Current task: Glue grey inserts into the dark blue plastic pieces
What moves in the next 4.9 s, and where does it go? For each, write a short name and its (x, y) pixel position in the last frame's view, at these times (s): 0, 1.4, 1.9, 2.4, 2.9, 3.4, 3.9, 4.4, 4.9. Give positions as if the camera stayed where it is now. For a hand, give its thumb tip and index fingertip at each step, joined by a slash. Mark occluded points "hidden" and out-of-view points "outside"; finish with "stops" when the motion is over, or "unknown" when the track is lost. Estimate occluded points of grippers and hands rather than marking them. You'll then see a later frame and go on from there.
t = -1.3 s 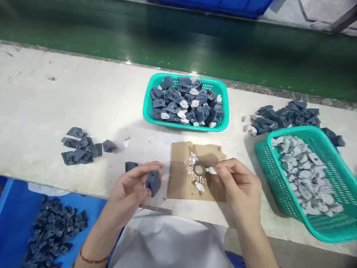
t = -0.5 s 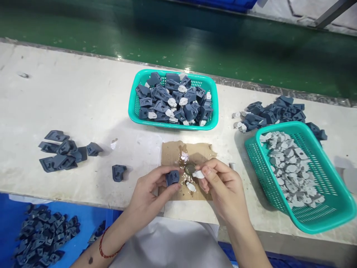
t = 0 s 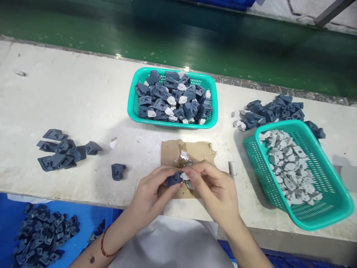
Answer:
dark blue plastic piece: (173, 179) (187, 187) hidden hidden hidden hidden hidden hidden hidden
small grey insert: (185, 176) (205, 188) hidden hidden hidden hidden hidden hidden hidden
dark blue plastic piece: (118, 171) (118, 171) (118, 171) (117, 175) (136, 167) (162, 168) (165, 172) (168, 171) (171, 175)
small grey insert: hidden hidden hidden hidden (209, 169) (206, 167) (210, 167) (198, 168) (195, 168)
left hand: (178, 185)/(184, 176) (192, 188)/(198, 183) (168, 107)/(166, 90) (120, 181)/(122, 163) (141, 167)/(138, 160) (170, 174)/(166, 161) (173, 176)/(171, 165) (172, 175)/(175, 162) (178, 179)/(178, 169)
right hand: (188, 169)/(185, 179) (220, 181)/(214, 196) (276, 155)/(265, 153) unknown

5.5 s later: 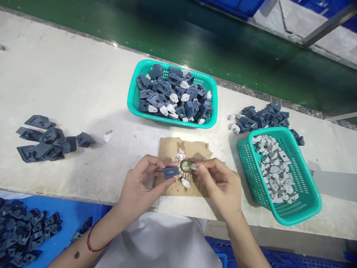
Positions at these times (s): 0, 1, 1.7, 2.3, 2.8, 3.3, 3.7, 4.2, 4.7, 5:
dark blue plastic piece: (171, 172) (169, 176) (168, 178) (184, 185) (183, 106) hidden hidden hidden hidden hidden
small grey insert: (194, 167) (182, 173) (182, 176) (195, 184) (192, 106) hidden hidden hidden hidden hidden
dark blue plastic piece: (85, 139) (85, 139) (85, 139) (85, 139) (85, 139) (85, 139) (85, 139) (87, 141) (168, 167) (174, 170)
small grey insert: hidden hidden hidden hidden hidden hidden hidden (268, 157) (216, 168) (196, 166)
left hand: (176, 176)/(165, 171) (167, 183)/(171, 179) (176, 180)/(174, 189) (190, 186)/(190, 193) (185, 118)/(188, 110) (153, 93)/(150, 70) (78, 156)/(81, 135) (96, 148)/(98, 137) (174, 172)/(173, 160) (176, 174)/(178, 166)
right hand: (197, 165)/(196, 171) (186, 165)/(189, 182) (186, 170)/(188, 185) (197, 182)/(196, 197) (256, 167)/(242, 169) (258, 162)/(251, 155) (252, 155)/(245, 153) (266, 160)/(263, 154) (221, 165)/(210, 164) (200, 167)/(196, 168)

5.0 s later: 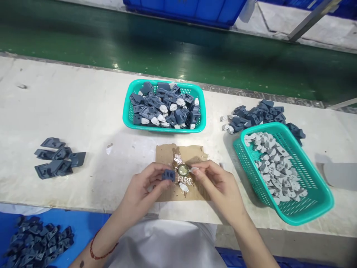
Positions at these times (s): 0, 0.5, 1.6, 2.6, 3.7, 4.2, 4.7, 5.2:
dark blue plastic piece: (169, 176) (169, 176) (167, 175) (181, 194) hidden hidden hidden hidden
small grey insert: (191, 170) hidden (181, 181) (191, 192) hidden hidden hidden hidden
small grey insert: hidden hidden hidden hidden hidden (249, 162) (207, 164) (189, 171)
left hand: (170, 179)/(173, 171) (168, 180)/(173, 171) (173, 176)/(172, 171) (184, 200)/(184, 204) (171, 120)/(169, 99) (72, 146)/(57, 130) (89, 163)/(90, 155) (91, 168)/(83, 160)
right hand: (194, 170)/(191, 172) (190, 174)/(187, 179) (186, 185)/(182, 186) (191, 194)/(194, 208) (264, 164)/(265, 166) (248, 165)/(241, 152) (208, 160)/(203, 158) (191, 172)/(190, 175)

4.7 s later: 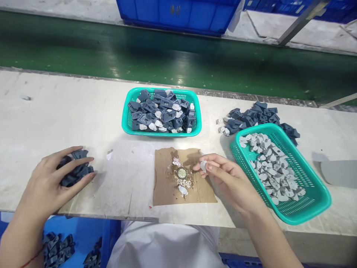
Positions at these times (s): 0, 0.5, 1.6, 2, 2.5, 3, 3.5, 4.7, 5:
dark blue plastic piece: hidden hidden (159, 183) (161, 187) (161, 186) (164, 188) (171, 191) (186, 193) (188, 173)
small grey insert: (204, 166) (187, 173) (190, 173) (190, 182) (180, 188) (176, 189) (185, 190) (197, 193) (202, 171)
left hand: (90, 169)/(91, 161) (92, 174)/(85, 167) (167, 185)/(165, 177) (171, 190)/(161, 186) (167, 189)/(165, 182) (171, 188)/(171, 183) (177, 194)/(176, 200) (196, 196)/(192, 212) (195, 179)/(198, 175)
right hand: (204, 163)/(199, 161) (189, 175)/(188, 178) (194, 176)/(192, 177) (194, 178)/(199, 182) (182, 191)/(187, 192) (182, 192)/(182, 198) (185, 189)/(184, 190) (200, 185)/(198, 208) (234, 175)/(227, 191)

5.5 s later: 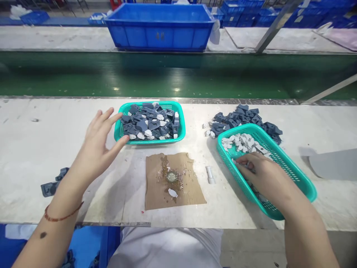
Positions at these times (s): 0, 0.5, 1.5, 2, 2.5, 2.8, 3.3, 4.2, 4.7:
dark blue plastic piece: hidden hidden (138, 179) (149, 184) (152, 185) (155, 187) (159, 190) (158, 195) (162, 197)
small grey insert: hidden (227, 163) (177, 171) (172, 175) (174, 176) (174, 181) (167, 184) (168, 192) (172, 193)
left hand: (130, 137)/(122, 115) (71, 177)/(67, 163) (141, 177)/(142, 173) (154, 186)/(155, 177) (156, 187)/(150, 182) (158, 190)/(152, 181) (160, 197)/(161, 185) (165, 197)/(166, 203) (171, 198)/(169, 209)
right hand: (236, 162)/(236, 167) (225, 161)/(221, 157) (176, 170)/(174, 170) (175, 178)/(170, 177) (177, 176)/(177, 178) (176, 176)/(182, 182) (167, 177)/(176, 188) (169, 188)/(175, 198) (171, 190)/(175, 205)

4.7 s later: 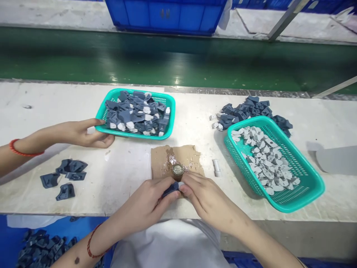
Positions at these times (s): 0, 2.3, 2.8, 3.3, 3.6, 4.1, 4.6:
dark blue plastic piece: hidden hidden hidden (76, 176) (69, 174) (121, 172) (153, 171)
small grey insert: hidden hidden hidden (216, 163) (197, 165) (193, 165) (190, 165)
left hand: (180, 190)/(177, 201) (73, 160)/(80, 152) (76, 165)/(83, 158) (88, 173)/(89, 163) (83, 170)/(84, 165) (119, 159)/(129, 169) (153, 174)/(158, 157)

